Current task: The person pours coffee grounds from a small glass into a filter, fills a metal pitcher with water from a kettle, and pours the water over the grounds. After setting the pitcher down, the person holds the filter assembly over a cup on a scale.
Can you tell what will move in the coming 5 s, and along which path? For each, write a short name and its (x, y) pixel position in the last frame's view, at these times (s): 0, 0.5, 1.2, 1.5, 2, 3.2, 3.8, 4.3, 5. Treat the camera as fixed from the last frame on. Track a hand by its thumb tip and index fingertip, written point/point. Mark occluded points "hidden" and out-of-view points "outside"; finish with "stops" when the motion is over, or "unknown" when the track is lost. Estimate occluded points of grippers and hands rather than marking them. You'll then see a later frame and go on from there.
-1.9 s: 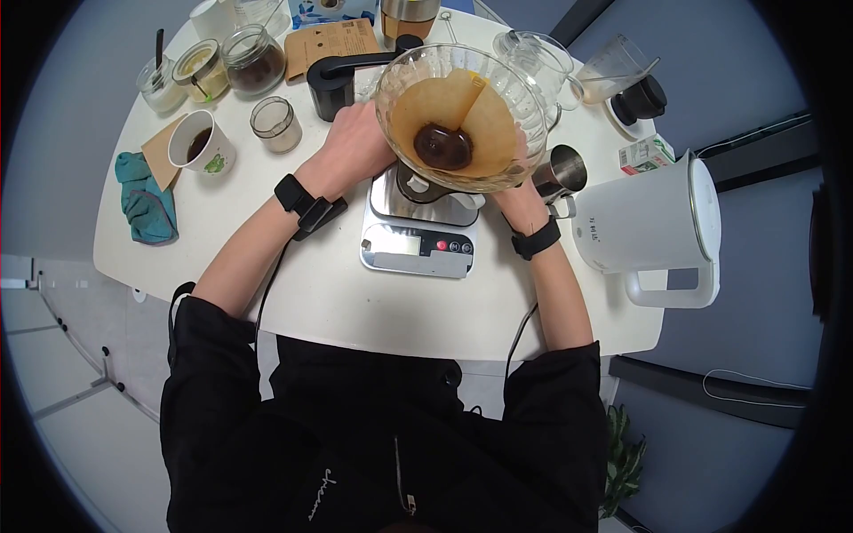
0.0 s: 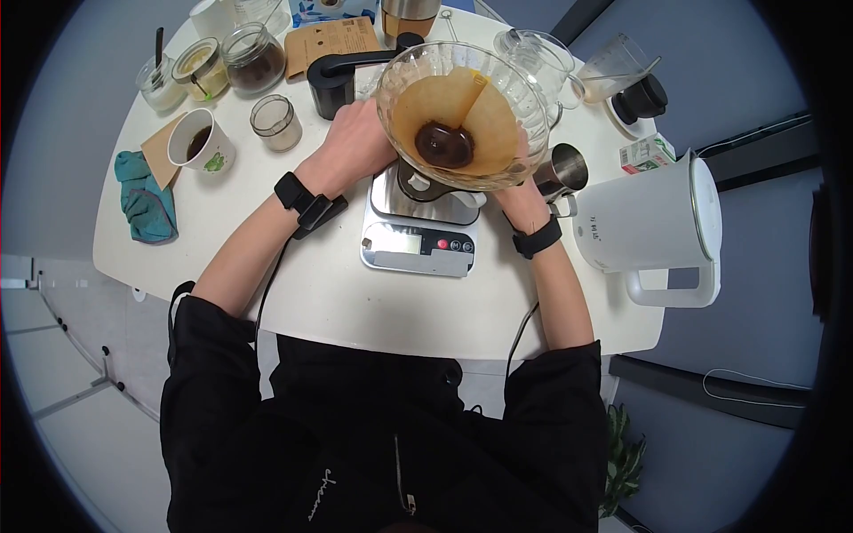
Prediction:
right hand: (467, 164)/(469, 120) (468, 164)/(466, 120) (468, 147)/(465, 119) (468, 164)/(470, 120) stops

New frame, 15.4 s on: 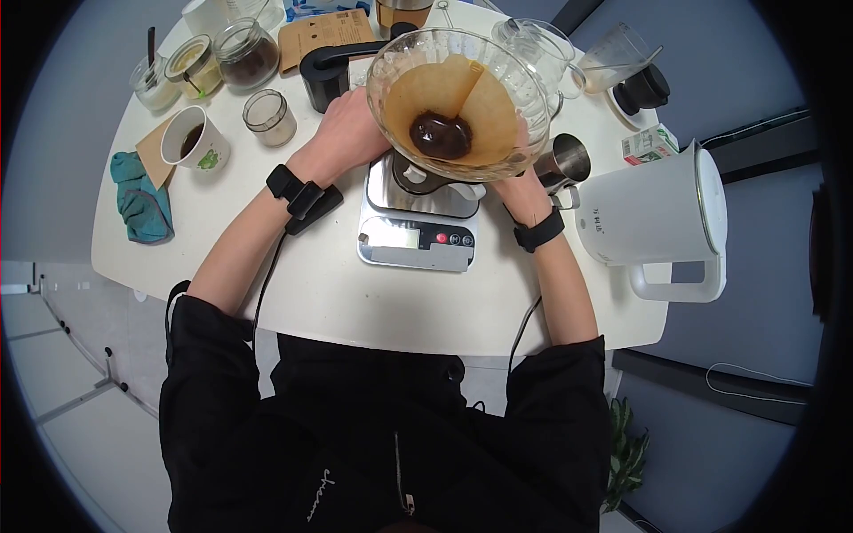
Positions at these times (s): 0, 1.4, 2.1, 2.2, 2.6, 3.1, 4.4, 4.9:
right hand: (467, 152)/(467, 115) (459, 147)/(462, 115) (459, 148)/(464, 111) (459, 147)/(463, 111) (471, 130)/(461, 99) (466, 135)/(465, 102) (460, 137)/(461, 103) (461, 152)/(462, 108)

